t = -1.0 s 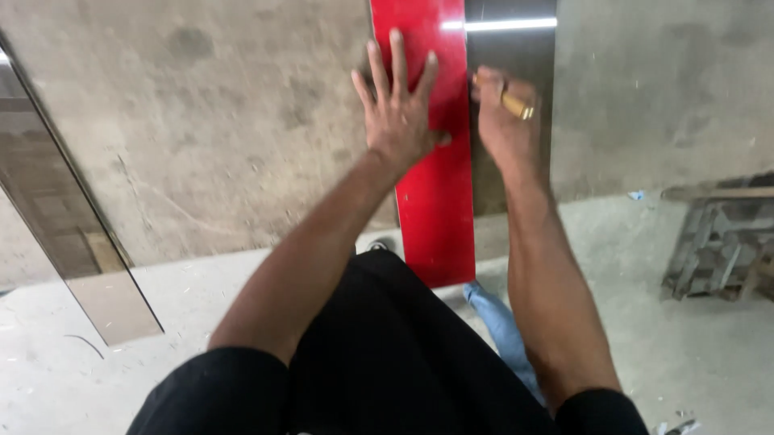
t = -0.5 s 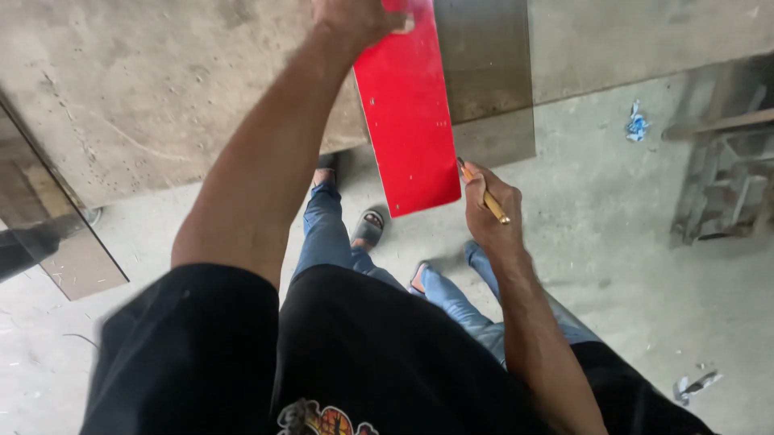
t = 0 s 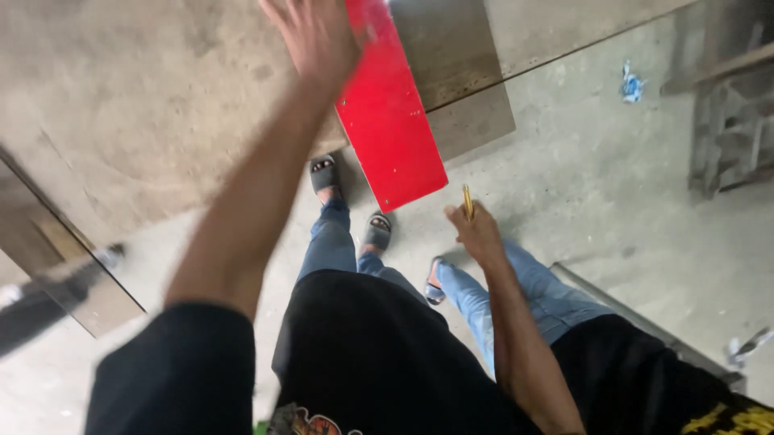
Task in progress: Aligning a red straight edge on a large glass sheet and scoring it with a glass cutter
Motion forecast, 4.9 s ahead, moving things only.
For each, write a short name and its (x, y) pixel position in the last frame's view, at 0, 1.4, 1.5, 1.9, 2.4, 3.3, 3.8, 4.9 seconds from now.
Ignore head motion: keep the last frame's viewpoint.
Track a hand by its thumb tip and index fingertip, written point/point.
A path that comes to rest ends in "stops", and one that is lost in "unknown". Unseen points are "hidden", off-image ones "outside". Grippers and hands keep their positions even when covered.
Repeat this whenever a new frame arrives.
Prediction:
red straight edge: (380, 79) (380, 79) (344, 32) (293, 44) (38, 138) (367, 48) outside outside
yellow glass cutter: (469, 208) (446, 156) (445, 153) (447, 221) (403, 229) (492, 254) (518, 254) (637, 174)
left hand: (365, 47)/outside (399, 160)/(358, 135) (381, 166)/(360, 171) (342, 170)/(330, 173) (160, 268)/(163, 270) (371, 131)/(367, 140) (438, 108)/(381, 30) (525, 131)/(530, 128)
right hand: (456, 211)/(456, 218) (472, 143)/(447, 152) (470, 143)/(444, 151) (469, 197)/(440, 212) (410, 201)/(395, 223) (504, 238)/(485, 250) (528, 235)/(510, 246) (635, 151)/(580, 138)

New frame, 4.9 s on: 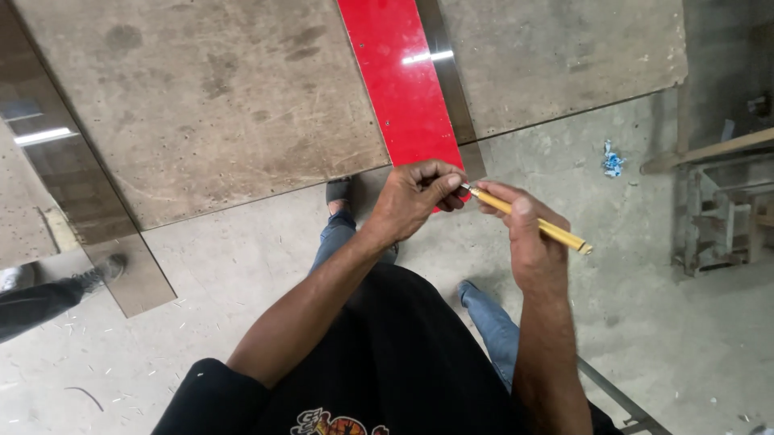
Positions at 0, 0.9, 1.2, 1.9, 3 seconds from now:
red straight edge: (397, 66) (397, 66) (397, 66) (397, 66) outside
yellow glass cutter: (527, 219) (484, 236) (442, 281) (498, 245) outside
left hand: (458, 179)/(465, 177) (441, 186)/(437, 199) (423, 226)/(420, 232) (441, 211)/(441, 208) (410, 60)/outside
right hand: (520, 199)/(488, 186) (456, 220)/(449, 198) (414, 269)/(413, 239) (490, 229)/(464, 213) outside

